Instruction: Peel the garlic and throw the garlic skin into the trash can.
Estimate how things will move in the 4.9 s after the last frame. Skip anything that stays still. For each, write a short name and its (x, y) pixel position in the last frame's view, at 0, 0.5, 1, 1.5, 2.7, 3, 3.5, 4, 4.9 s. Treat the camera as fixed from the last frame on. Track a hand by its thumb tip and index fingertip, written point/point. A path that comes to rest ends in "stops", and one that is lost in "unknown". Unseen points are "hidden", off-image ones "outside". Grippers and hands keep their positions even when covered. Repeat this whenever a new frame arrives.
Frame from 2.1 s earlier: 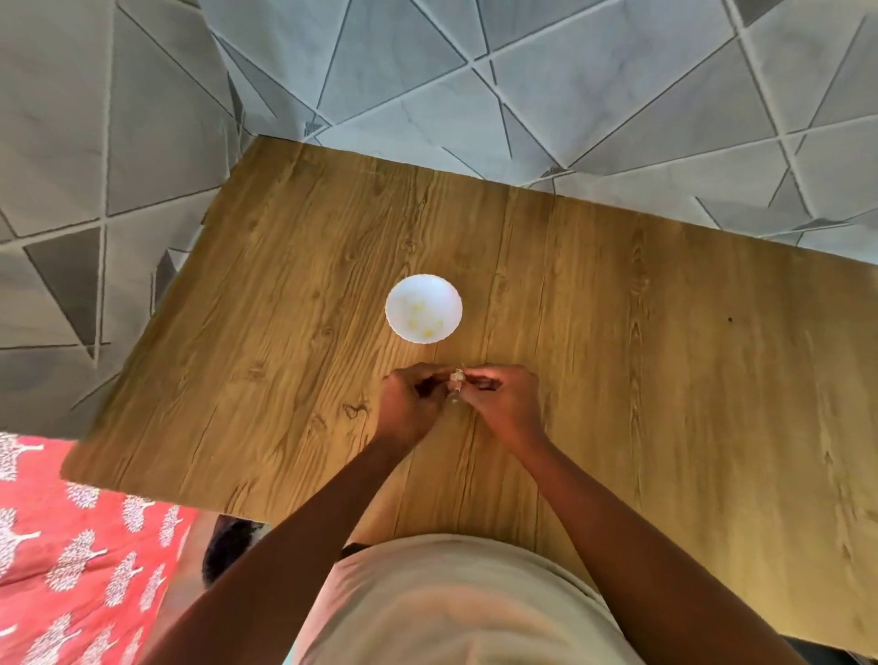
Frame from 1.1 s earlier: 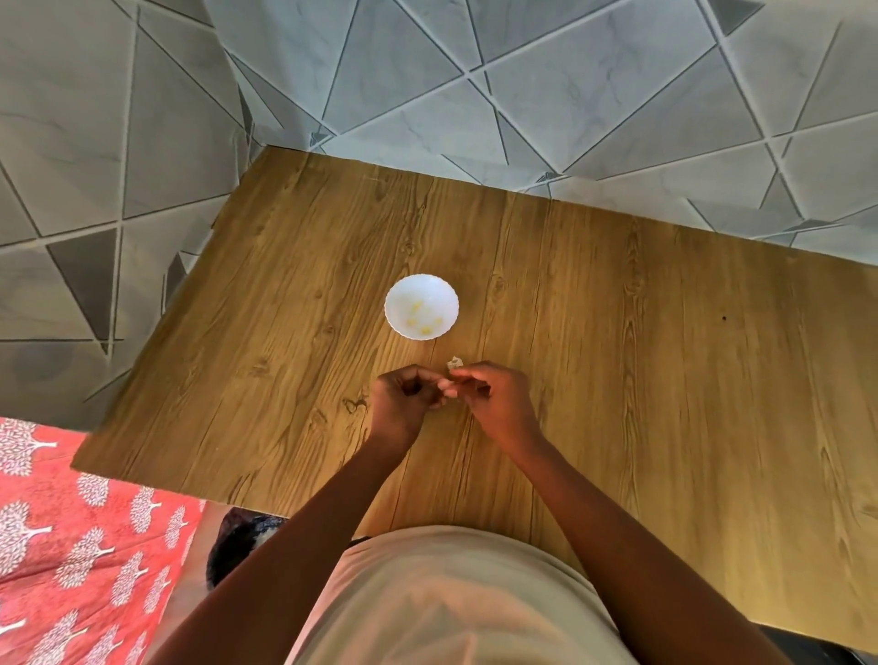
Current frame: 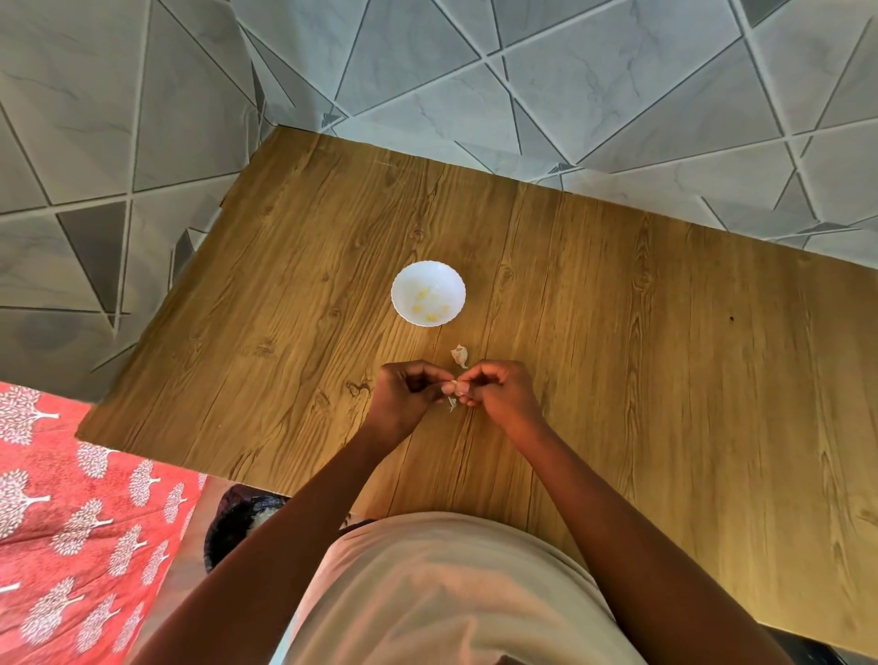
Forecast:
small garlic clove: (458, 387) (456, 389) (455, 382) (477, 385) hidden hidden (466, 395) (481, 384) (473, 387)
left hand: (451, 388)/(450, 381) (452, 390)/(448, 378) (449, 391)/(449, 386) (439, 383)/(440, 371) (421, 383)/(425, 383) (426, 390)/(428, 382) (462, 404)/(466, 390) (471, 385)/(488, 384) (461, 389)/(471, 383)
right hand: (460, 387)/(458, 384) (461, 384)/(455, 384) (454, 393)/(457, 385) (478, 387)/(479, 381) (460, 404)/(461, 404) (457, 403)/(459, 396) (469, 387)/(465, 397) (490, 380)/(486, 392) (475, 389)/(470, 400)

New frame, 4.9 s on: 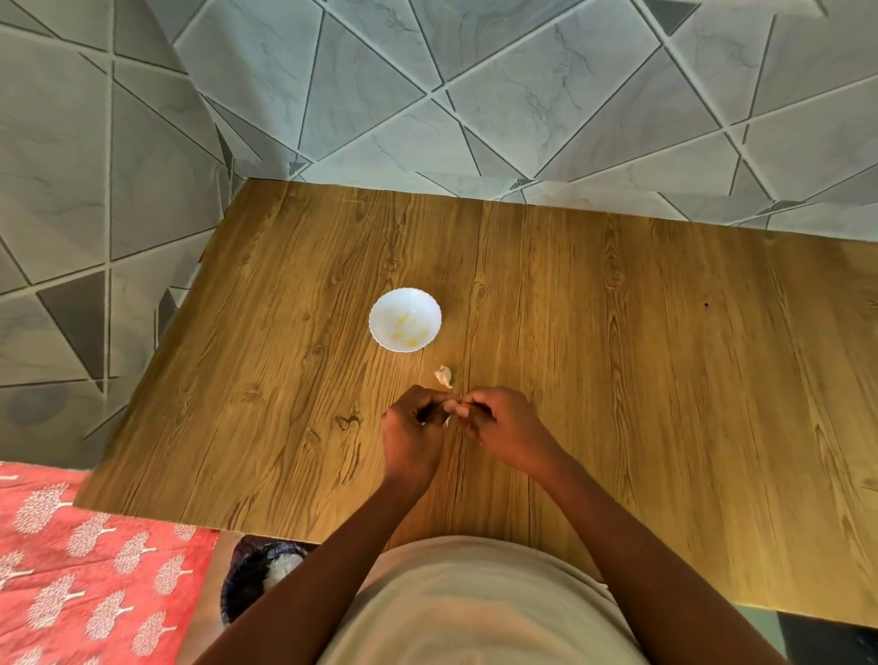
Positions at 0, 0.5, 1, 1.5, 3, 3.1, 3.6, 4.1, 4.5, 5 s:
small garlic clove: (457, 406) (449, 421) (451, 421) (444, 418) (458, 421) stops
left hand: (446, 409)/(454, 402) (433, 419)/(447, 427) (437, 423)/(449, 428) (435, 421)/(444, 414) (451, 423)/(450, 415) (451, 424)/(450, 415) (426, 418)/(435, 417) (444, 423)/(450, 411) stops
right hand: (459, 407)/(455, 418) (461, 428)/(469, 445) (454, 429)/(462, 445) (465, 434)/(470, 440) (466, 414)/(458, 426) (465, 416)/(457, 428) (459, 425)/(458, 422) stops

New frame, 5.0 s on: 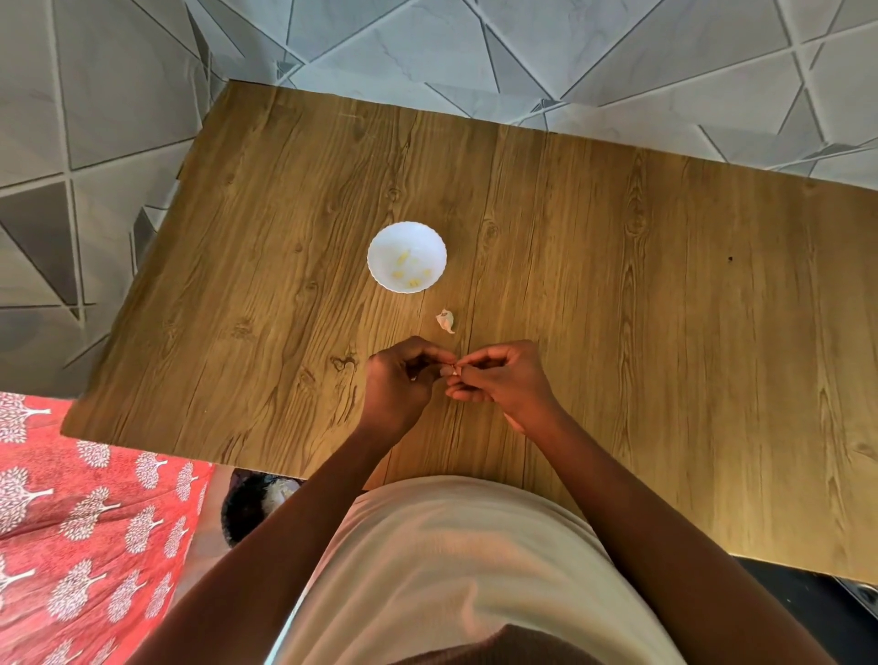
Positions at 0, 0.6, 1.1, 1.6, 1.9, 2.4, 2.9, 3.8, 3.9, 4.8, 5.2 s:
left hand: (442, 368)/(447, 356) (444, 366)/(438, 348) (443, 359)/(444, 347) (447, 363)/(447, 355) (451, 366)/(454, 356) (444, 358)/(450, 352) (454, 362)/(452, 356) (444, 360)/(446, 353) (434, 361)/(445, 355) (439, 376)/(441, 374) (436, 381)/(447, 378)
right hand: (456, 371)/(455, 366) (466, 361)/(464, 353) (459, 359)/(465, 336) (460, 359)/(465, 345) (463, 362)/(468, 352) (464, 356)/(471, 344) (463, 357)/(468, 344) (465, 353)/(469, 336) (472, 350)/(473, 336) (456, 376)/(449, 355) (457, 375)/(451, 361)

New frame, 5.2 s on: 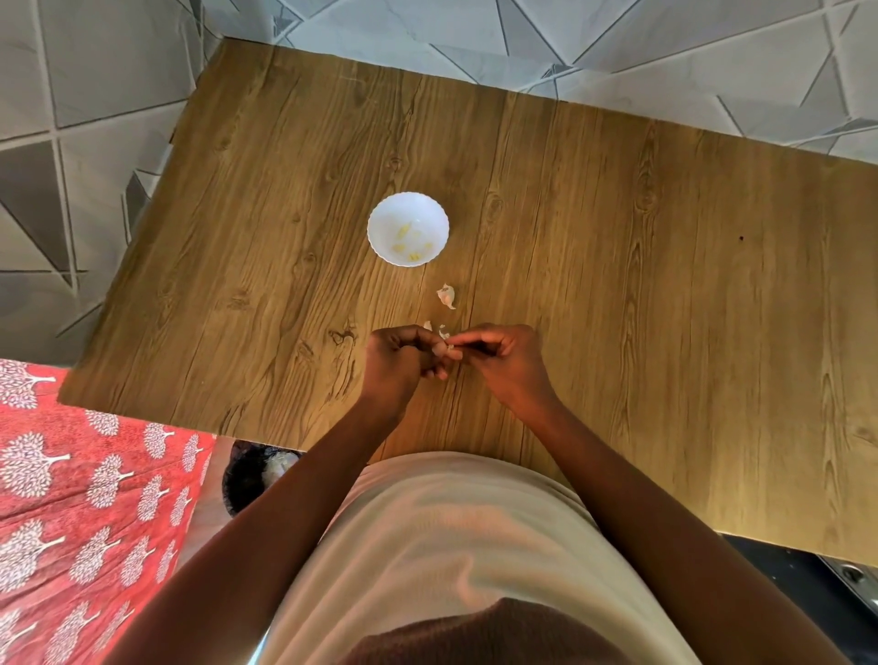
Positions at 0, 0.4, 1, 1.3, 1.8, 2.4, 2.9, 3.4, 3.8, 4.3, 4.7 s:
small garlic clove: (444, 348) (444, 335) (440, 342) (449, 340) (448, 342) (448, 339) (447, 337) (402, 326) (376, 323) stops
bits of garlic skin: (451, 354) (451, 354) (451, 354) (451, 354) (451, 354) (451, 354) (451, 354) (451, 354) (445, 348) (438, 363) (423, 358)
left hand: (435, 357)/(446, 354) (437, 338)/(443, 340) (436, 341)/(442, 345) (441, 340)/(443, 329) (438, 342)/(443, 331) (440, 346)/(441, 337) (440, 345)/(440, 336) (396, 332)/(398, 323) (355, 349)/(366, 329) (402, 370)/(405, 349) (393, 369)/(400, 348)
right hand: (457, 351)/(451, 336) (454, 340)/(453, 326) (465, 342)/(464, 330) (461, 344)/(458, 331) (457, 342)/(454, 335) (466, 345)/(457, 331) (451, 343)/(453, 333) (456, 344)/(451, 336) (457, 345)/(444, 328) (467, 374)/(451, 345) (444, 390)/(436, 356)

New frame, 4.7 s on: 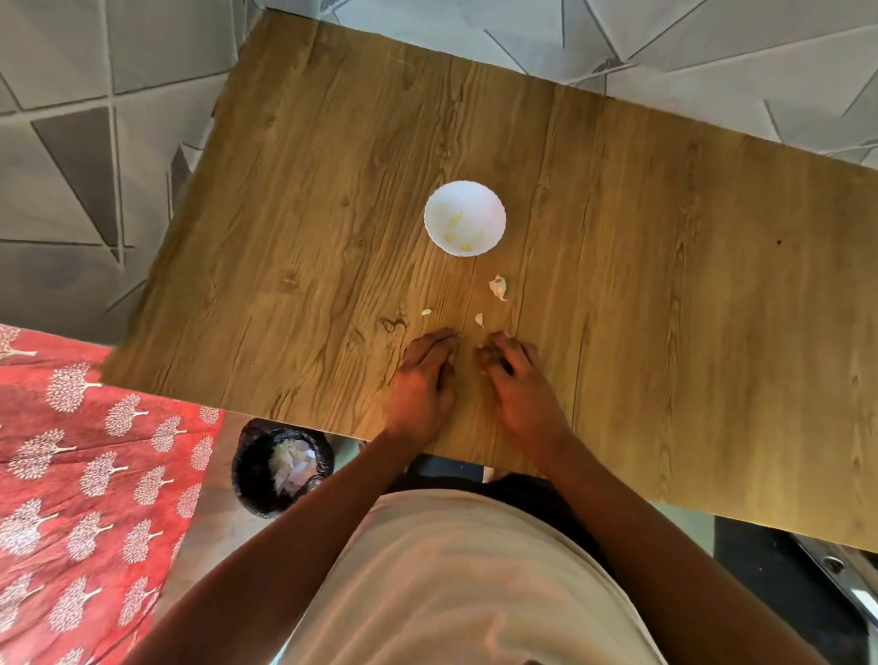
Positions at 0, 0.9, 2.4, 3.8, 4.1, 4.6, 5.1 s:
bits of garlic skin: (481, 348) (520, 364) (220, 494) hidden hidden hidden hidden
left hand: (447, 359)/(454, 338) (432, 350)/(466, 334) (215, 493)/(235, 468) (227, 493)/(233, 482) (200, 499)/(207, 488) (334, 456)/(341, 443) (458, 380)/(452, 350)
right hand: (493, 381)/(486, 347) (519, 358)/(506, 349) (242, 486)/(236, 479) (258, 470)/(260, 469) (222, 478)/(213, 483) (370, 442)/(356, 438) (490, 339)/(491, 323)

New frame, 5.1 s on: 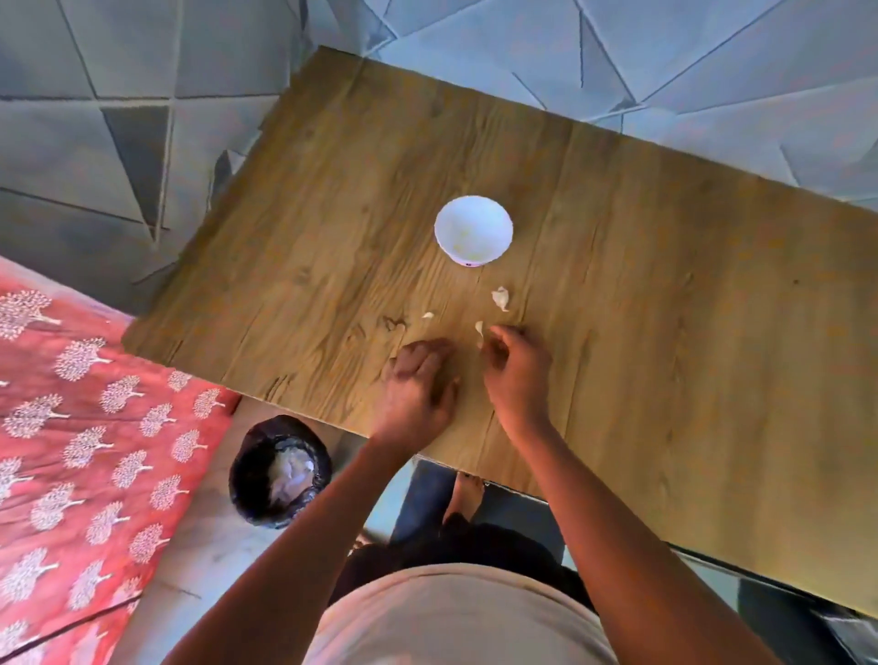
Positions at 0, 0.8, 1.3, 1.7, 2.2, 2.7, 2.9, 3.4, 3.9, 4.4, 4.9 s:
small garlic clove: (479, 326) hidden hidden hidden (482, 345) (488, 338) (493, 340) (491, 335) (487, 333) (486, 336) (482, 338)
left hand: (451, 382)/(449, 352) (447, 376)/(452, 352) (446, 377)/(451, 348) (445, 380)/(453, 352) (469, 344)/(477, 331) (466, 338)/(482, 332) (459, 340)/(482, 334) (484, 337)/(490, 321) (479, 338)/(482, 323) (475, 335)/(480, 327) (471, 339)/(483, 334)
right hand: (487, 345)/(490, 330) (477, 366)/(478, 359) (489, 360)/(487, 361) (484, 351)/(493, 339) (475, 343)/(474, 352) (486, 334)/(491, 346) (488, 336)/(479, 348) (496, 327)/(481, 344) (492, 323)/(488, 342) (487, 331)/(488, 348) (488, 341)/(488, 350)

